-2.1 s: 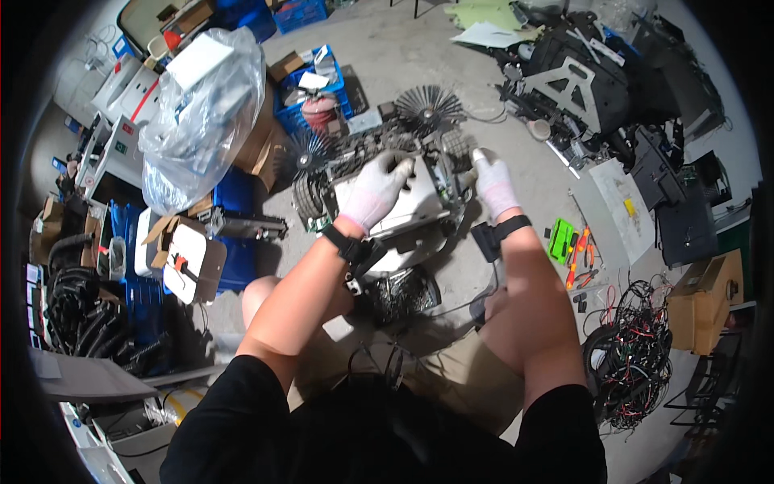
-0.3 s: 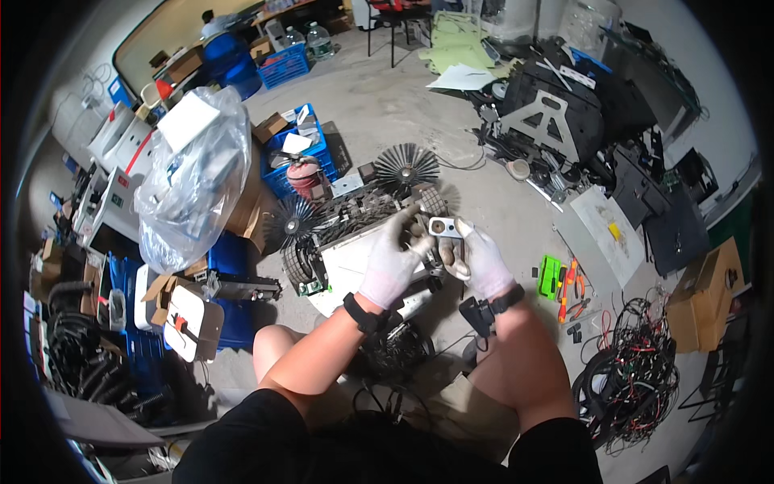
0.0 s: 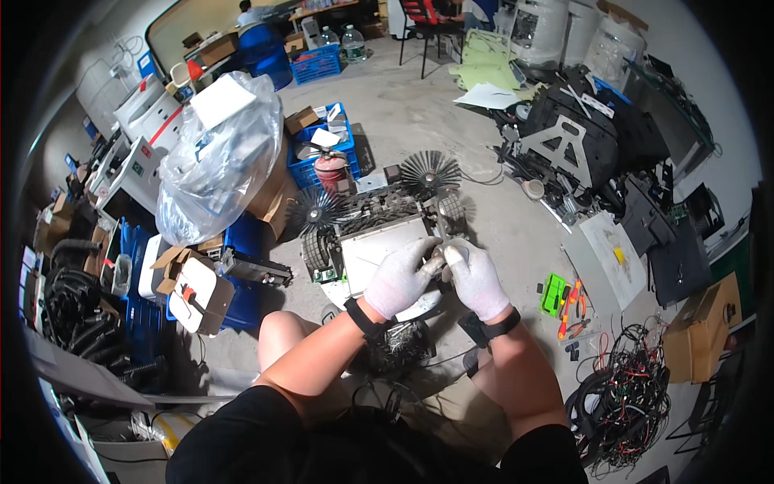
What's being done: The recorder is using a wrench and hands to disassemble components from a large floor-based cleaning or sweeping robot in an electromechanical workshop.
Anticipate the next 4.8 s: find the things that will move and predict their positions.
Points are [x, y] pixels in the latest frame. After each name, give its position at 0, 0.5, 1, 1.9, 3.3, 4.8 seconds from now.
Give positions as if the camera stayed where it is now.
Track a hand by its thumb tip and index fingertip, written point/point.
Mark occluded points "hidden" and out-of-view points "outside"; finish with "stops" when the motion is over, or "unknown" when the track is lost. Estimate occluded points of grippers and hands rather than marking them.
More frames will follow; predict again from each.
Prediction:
small silver metal block with hole: [439, 253] [425, 261] [411, 262] [386, 277] [465, 222] hidden
pivoting metal lever arm with end bracket: hidden hidden hidden hidden [430, 219] [449, 217]
small round metal bushing: [443, 239] [418, 262] [402, 261] hidden hidden hidden
left hand: [439, 261]/[437, 243] [419, 273]/[413, 253] [404, 273]/[398, 247] [370, 271]/[384, 265] [213, 357]/[214, 354] [430, 183]/[441, 189]
right hand: [449, 250]/[442, 254] [438, 252]/[421, 256] [417, 261]/[409, 265] [388, 287]/[385, 271] [471, 209]/[465, 209] [466, 192]/[458, 197]

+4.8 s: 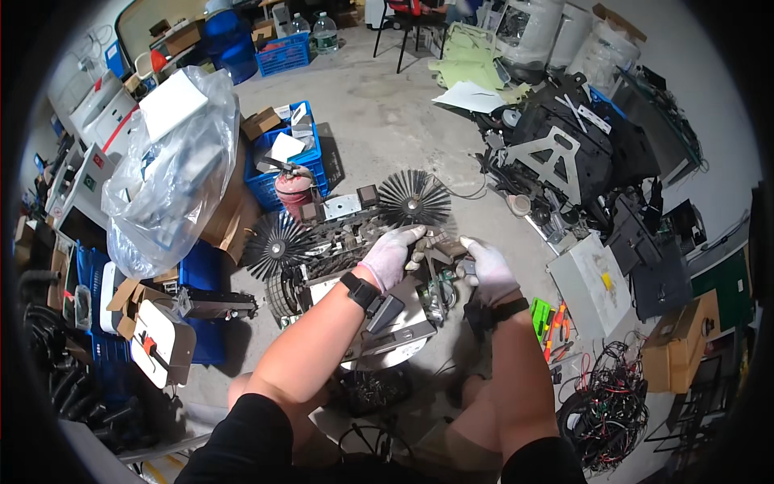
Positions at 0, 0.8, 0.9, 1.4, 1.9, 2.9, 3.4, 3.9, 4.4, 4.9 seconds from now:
small silver metal block with hole: hidden [472, 324] [465, 333] [428, 359] [457, 350] hidden hidden hidden hidden hidden
pivoting metal lever arm with end bracket: [439, 260] hidden hidden hidden [437, 280] stops
left hand: [423, 229]/[436, 235] [434, 352]/[445, 354] [436, 358]/[449, 363] [400, 365]/[411, 366] [358, 376]/[365, 372] [365, 361]/[375, 358] [376, 367]/[386, 358] [361, 381]/[382, 368] [388, 389]/[395, 391] [389, 397]/[389, 391]
right hand: [465, 239]/[454, 243] [492, 301]/[474, 297] [485, 315]/[467, 311] [455, 352]/[437, 347] [471, 343]/[470, 345] [500, 316]/[506, 318] outside [469, 429]/[464, 422] [403, 415]/[410, 393] [400, 396]/[399, 389]

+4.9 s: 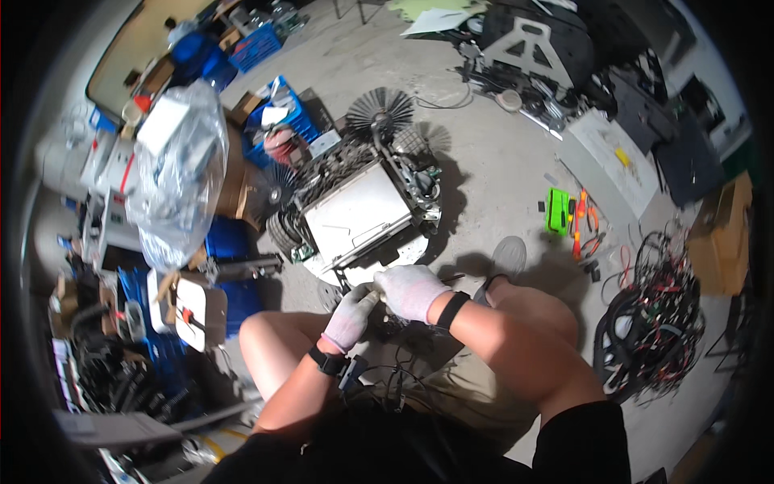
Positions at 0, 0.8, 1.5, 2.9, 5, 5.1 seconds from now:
pivoting metal lever arm with end bracket: [397, 172] [396, 158] [395, 146] [391, 143] hidden hidden
left hand: [379, 298]/[383, 293] [336, 243]/[342, 252] [397, 150]/[407, 149] [425, 142]/[430, 136] [324, 440]/[321, 437] [322, 450]/[317, 447]
right hand: [387, 292]/[387, 286] [404, 174]/[397, 161] [389, 122]/[396, 134] [408, 120]/[416, 129] [416, 180]/[414, 181] [405, 188]/[403, 189]

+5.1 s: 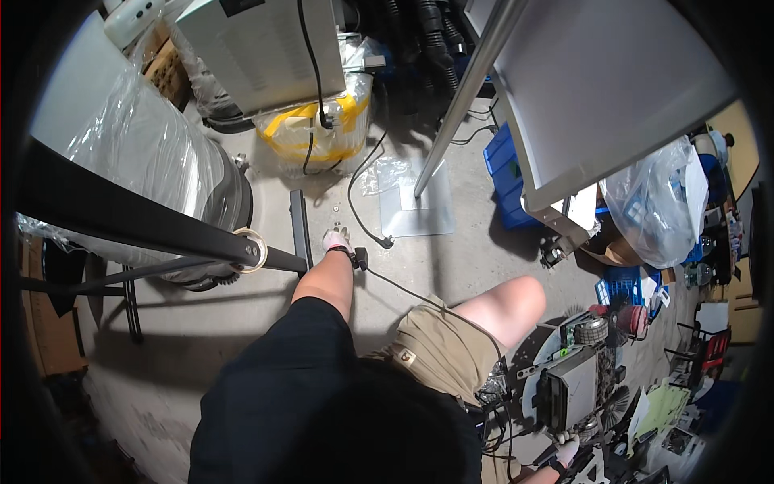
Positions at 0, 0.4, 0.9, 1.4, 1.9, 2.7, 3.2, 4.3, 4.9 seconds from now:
pivoting metal lever arm with end bracket: hidden hidden hidden [594, 472] [594, 472] [594, 472] [571, 470] [578, 469] [571, 468]
pivoting metal lever arm with end bracket: hidden hidden hidden hidden [579, 413] [568, 399] [563, 391] [549, 385] [549, 385]
left hand: [347, 235]/[350, 227] [371, 255]/[375, 250] [607, 382]/[614, 367] [560, 449]/[559, 439] [540, 482]/[552, 476] [549, 441]/[561, 434] [568, 405]/[572, 398] [506, 470]/[513, 464] [515, 455]/[522, 451]
right hand: [571, 446]/[572, 446] [576, 445]/[575, 444] [614, 457]/[620, 444] outside [578, 482]/[578, 478] [555, 465]/[548, 458] [541, 467]/[526, 464] [553, 481]/[552, 480] outside

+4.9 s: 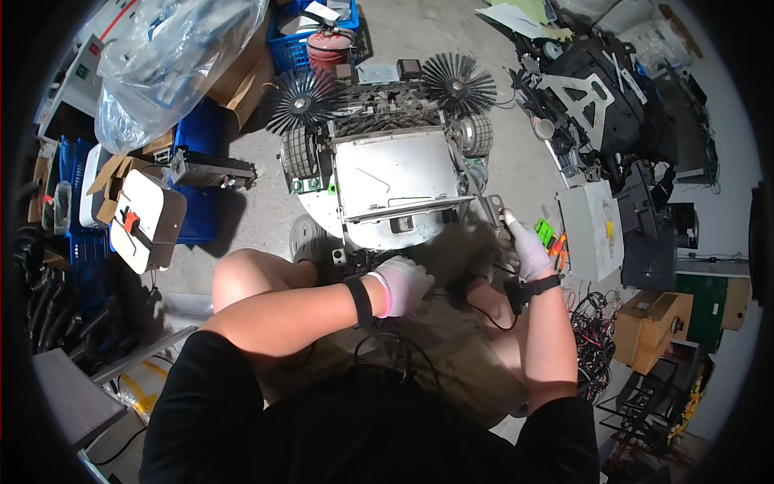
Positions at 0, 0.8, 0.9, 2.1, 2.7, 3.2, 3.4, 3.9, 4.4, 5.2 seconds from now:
thin dark hex key: [375, 178] [375, 178] [375, 178] [375, 178] [375, 178] [375, 178] [375, 178] [375, 178] [364, 149] [369, 176]
pivoting metal lever arm with end bracket: [480, 197] [445, 59] [464, 68] [450, 48] stops
pivoting metal lever arm with end bracket: [341, 224] [334, 223] [351, 222] [299, 74] stops
left hand: [423, 301]/[424, 282] [361, 256]/[358, 259] [363, 250]/[365, 254] [428, 206]/[433, 169] [412, 268]/[409, 260] [338, 304]/[332, 297] [341, 293]/[336, 290] [330, 199]/[321, 200] [380, 276]/[374, 274] [183, 176]/[192, 179]
right hand: [508, 214]/[508, 233] [500, 26]/[494, 45] [490, 17]/[486, 36] [508, 145]/[491, 175] [420, 231]/[417, 225] [433, 265]/[440, 262] [429, 259]/[432, 259] [415, 152]/[414, 157] [385, 173]/[390, 167] [398, 173]/[400, 166]

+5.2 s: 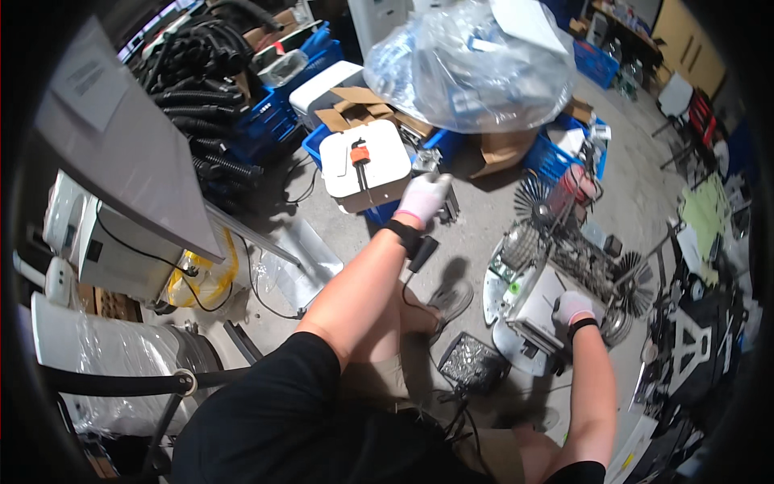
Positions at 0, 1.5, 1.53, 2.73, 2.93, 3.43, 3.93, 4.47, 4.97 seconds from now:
long copper-brown hex key: hidden [577, 297] [577, 297] [561, 283] [533, 279] [570, 359] [548, 362] [447, 251] [389, 159]
medium dark hex key: [346, 162] hidden hidden [349, 152] [343, 160] [403, 161] [428, 227] [443, 269] hidden
left hand: [452, 181]/[448, 187] [555, 391]/[549, 392] [560, 383]/[553, 383] [348, 169]/[343, 167] [352, 169]/[345, 168] [392, 173]/[389, 169] [438, 255]/[438, 260] [452, 305]/[458, 298] [445, 289]/[453, 284]
right hand: [559, 315]/[563, 310] [558, 387]/[554, 392] [561, 390]/[557, 395] [565, 297]/[565, 292] [536, 311]/[539, 310] [559, 380]/[561, 380] [541, 387]/[544, 387] [453, 281]/[455, 279] [392, 169]/[391, 168]

